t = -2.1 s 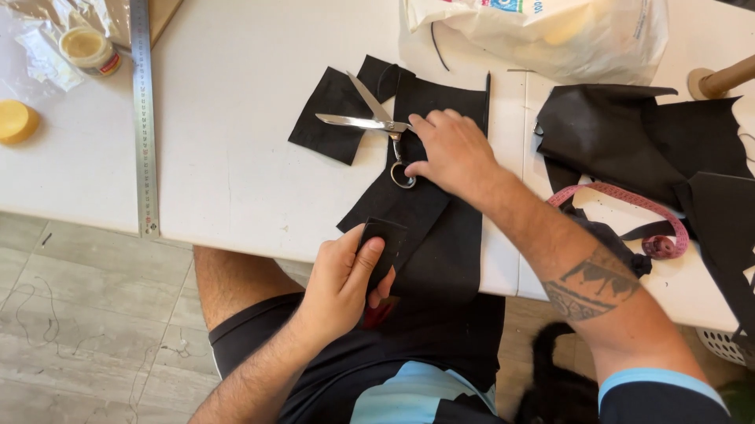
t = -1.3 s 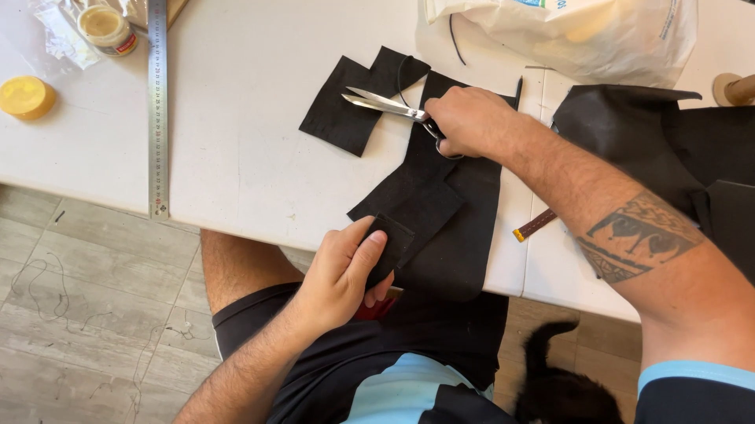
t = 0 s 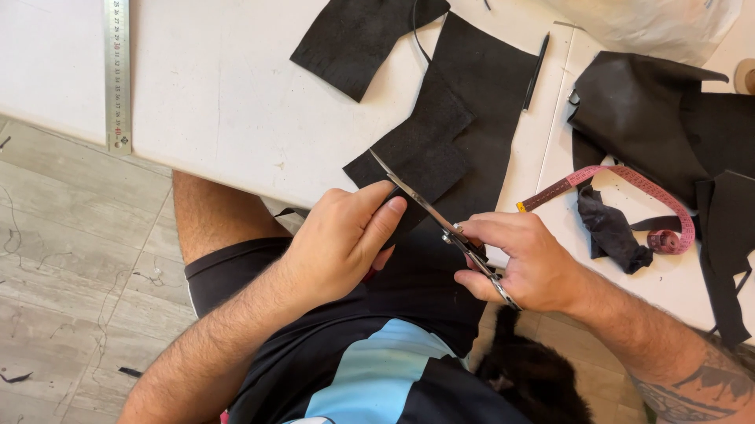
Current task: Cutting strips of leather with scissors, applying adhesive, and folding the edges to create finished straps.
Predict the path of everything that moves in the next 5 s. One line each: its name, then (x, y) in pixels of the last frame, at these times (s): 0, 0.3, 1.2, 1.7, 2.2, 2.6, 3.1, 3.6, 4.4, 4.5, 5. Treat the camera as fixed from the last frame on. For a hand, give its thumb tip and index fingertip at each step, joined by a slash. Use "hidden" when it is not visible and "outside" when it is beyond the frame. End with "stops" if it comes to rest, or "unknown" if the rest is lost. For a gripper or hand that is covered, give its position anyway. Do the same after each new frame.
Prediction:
metal scissors: (453, 233) (455, 234) (457, 241) (454, 243) (455, 226) (492, 96) stops
glossy black leather strip: (403, 216) (405, 220) (403, 228) (399, 227) (393, 234) (374, 212) (457, 237) (449, 216) (358, 122) (354, 119) (360, 113)
matte black leather strip: hidden hidden hidden hidden hidden (384, 224) (438, 253) (427, 228) (343, 134) (337, 134) (350, 129)
left hand: (397, 195)/(389, 242) (402, 198)/(394, 242) (412, 212)/(396, 252) (409, 216)/(392, 257) (393, 216)/(376, 260) (374, 198)/(368, 247) (446, 261)/(425, 285) (313, 268)/(297, 277) (387, 184)/(396, 133) (422, 202)/(439, 150) (422, 133)/(427, 134)
right hand: (454, 267)/(451, 243) (458, 267)/(455, 243) (460, 266)/(458, 251) (457, 265)/(456, 254) (452, 246)/(457, 229) (487, 147)/(507, 98) (443, 246)/(450, 247) (589, 188)/(601, 181) (490, 187)/(498, 180) (490, 187)/(496, 177) (518, 167)/(514, 156)

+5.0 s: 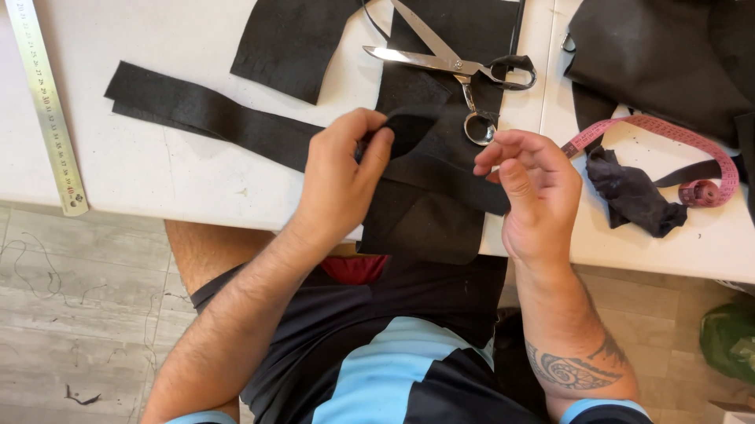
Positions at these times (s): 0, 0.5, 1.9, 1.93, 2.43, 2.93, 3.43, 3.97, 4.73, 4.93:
glossy black leather strip: (289, 139) (294, 144) (234, 176) (230, 181) (291, 163) (323, 138) (302, 137) stops
small open adhesive jar: hidden hidden hidden hidden outside outside outside outside (234, 148) (349, 192)
left hand: (384, 132)/(391, 132) (377, 143)/(389, 160) (378, 198)/(382, 171) (379, 206)/(383, 175) (272, 175)/(264, 148) (221, 139)/(211, 80) (290, 153)/(288, 127) (95, 60)/(62, 37) (256, 166)/(211, 98) (370, 205)/(335, 160)
right hand: (499, 155)/(496, 139) (397, 155)/(409, 133) (387, 214)/(363, 134) (381, 219)/(354, 140) (478, 149)/(510, 151) (491, 185)/(508, 180) (677, 203)/(695, 194) (560, 198)/(553, 186) (451, 186)/(465, 165) (413, 242)/(417, 209)

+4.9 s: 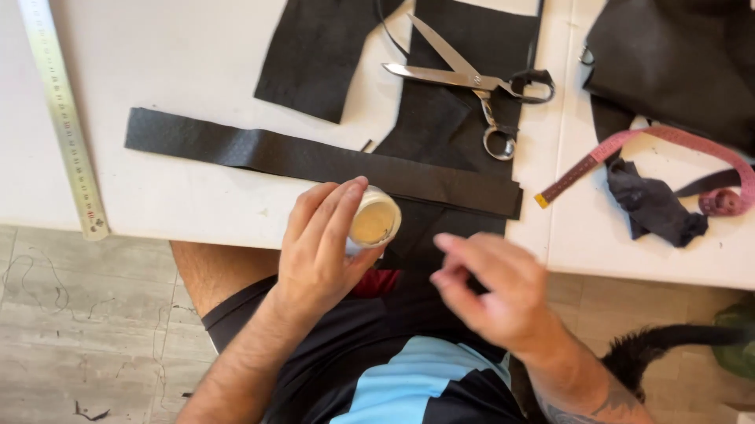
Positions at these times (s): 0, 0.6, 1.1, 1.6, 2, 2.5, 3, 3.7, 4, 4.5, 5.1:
metal scissors: (480, 82) (480, 82) (480, 82) (480, 82) (480, 82) outside outside stops
glossy black leather strip: (321, 163) (321, 163) (321, 163) (321, 163) (322, 139) (326, 144) (272, 191) (274, 177) stops
matte black leather strip: (330, 175) (330, 175) (330, 175) (323, 158) (317, 144) (331, 148) (274, 185) hidden hidden hidden hidden
small open adhesive jar: (370, 220) (391, 230) (174, 50) stops
long wide black leather panel: (462, 135) (462, 135) (462, 135) (462, 135) (481, 124) (525, 120) (523, 121) (533, 125) stops
small stepped black leather piece: (415, 147) (415, 147) (415, 147) (415, 147) (415, 147) (475, 83) (466, 56) (468, 69) stops
left hand: (392, 232)/(357, 189) (405, 243)/(375, 217) (196, 66)/(149, 15) (416, 191)/(426, 117) (392, 185)/(429, 131) (383, 156)/(403, 100) (364, 225)/(377, 181) (192, 213)/(164, 187) (155, 220)/(116, 190) (135, 216)/(119, 188) (288, 236)/(264, 202)
right hand: (435, 269)/(440, 238) (391, 300)/(402, 241) (441, 225)/(483, 180) (464, 258)/(513, 204) (459, 363)/(480, 266) (581, 241)/(606, 134) (518, 153)/(541, 46) (329, 221)/(318, 197) (164, 158)/(130, 161) (212, 134)/(192, 150) (366, 181)/(354, 181)

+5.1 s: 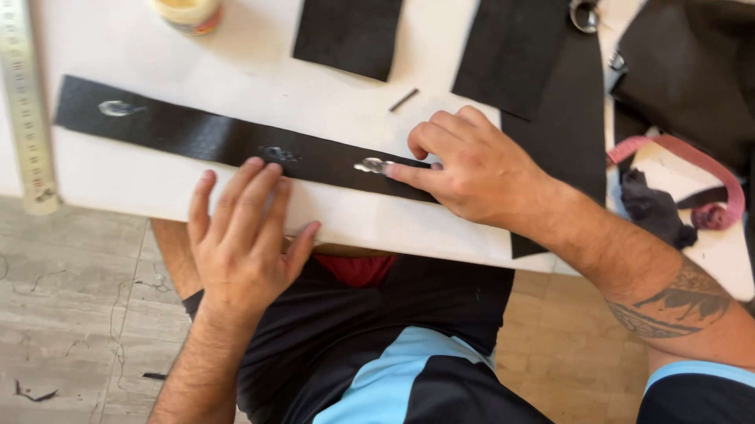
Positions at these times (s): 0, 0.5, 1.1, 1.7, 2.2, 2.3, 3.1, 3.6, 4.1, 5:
glossy black leather strip: (277, 152) (277, 152) (277, 152) (277, 152) (277, 152) (277, 152) (277, 152) (267, 151) (320, 114) (335, 117)
matte black leather strip: hidden hidden hidden hidden hidden hidden hidden (338, 141) (379, 56) (364, 51)
crumpled dark cloth: (655, 211) (655, 211) (655, 211) (655, 211) (645, 203) (647, 210) (529, 222) (506, 190) (589, 103) (477, 228)
left hand: (318, 223)/(289, 182) (327, 212)/(295, 183) (309, 214)/(295, 190) (312, 218)/(301, 190) (308, 205)/(303, 188) (327, 204)/(310, 187) (434, 205)/(499, 143) (426, 215)/(493, 168) (444, 209)/(463, 154) (170, 151)/(131, 52)
right hand: (402, 168)/(390, 167) (525, 194)/(501, 199) (536, 226)/(521, 196) (485, 276)/(487, 205) (646, 209)/(667, 201) (665, 210)/(671, 214) (525, 223)/(573, 151) (501, 183)/(485, 134) (585, 75)/(611, 19) (464, 244)/(492, 169)

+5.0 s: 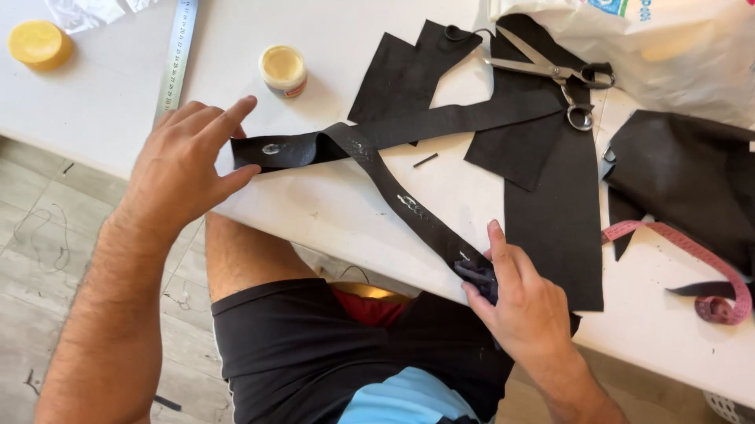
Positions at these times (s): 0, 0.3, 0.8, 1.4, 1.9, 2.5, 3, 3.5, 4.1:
glossy black leather strip: (374, 168) (358, 194) (361, 219) stops
crumpled dark cloth: (481, 278) (497, 267) (518, 280) (511, 350) (388, 275) (395, 287) (474, 315) (344, 195) (246, 171)
left hand: (251, 169)/(251, 101) (222, 165)/(227, 111) (234, 205)/(242, 147) (384, 226)/(376, 189) (377, 276)/(373, 279) (385, 290)/(384, 289) (448, 339)/(458, 320) (283, 195)/(194, 162) (291, 193)/(185, 160)
right hand: (467, 288)/(495, 223) (500, 276)/(504, 222) (513, 292)/(524, 233) (528, 323)/(550, 294) (414, 274)/(447, 252) (383, 348)/(418, 264) (498, 323)/(484, 310) (333, 187)/(332, 183) (251, 167)/(250, 167)

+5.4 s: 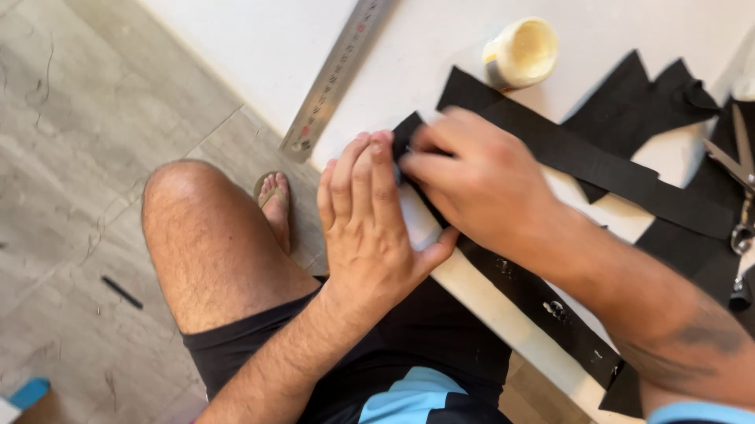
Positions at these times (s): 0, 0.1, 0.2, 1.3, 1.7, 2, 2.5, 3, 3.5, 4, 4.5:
small open adhesive jar: (520, 54) (520, 54) (520, 54) (520, 54) (520, 54) (520, 54) (520, 54) (520, 58) (563, 144) (579, 176) (441, 38)
crumpled dark cloth: (407, 153) (401, 152) (425, 184) (417, 170) (416, 186) (404, 147) (585, 174) (652, 195) (646, 191) (620, 188) (597, 226)
left hand: (458, 216)/(381, 144) (460, 220)/(375, 144) (460, 219)/(377, 147) (457, 222)/(376, 143) (453, 219)/(372, 146) (458, 224)/(373, 143) (465, 235)/(379, 146) (497, 111)/outside (522, 149)/(606, 106) (540, 163)/(618, 147) (438, 73)/outside
right hand: (413, 156)/(411, 165) (400, 143)/(402, 152) (432, 181)/(426, 181) (418, 157)/(414, 157) (416, 165)/(411, 166) (406, 139)/(411, 140) (585, 132)/(582, 115) (688, 168)/(655, 119) (626, 171)/(648, 166) (602, 168)/(596, 168) (606, 177)/(579, 177)

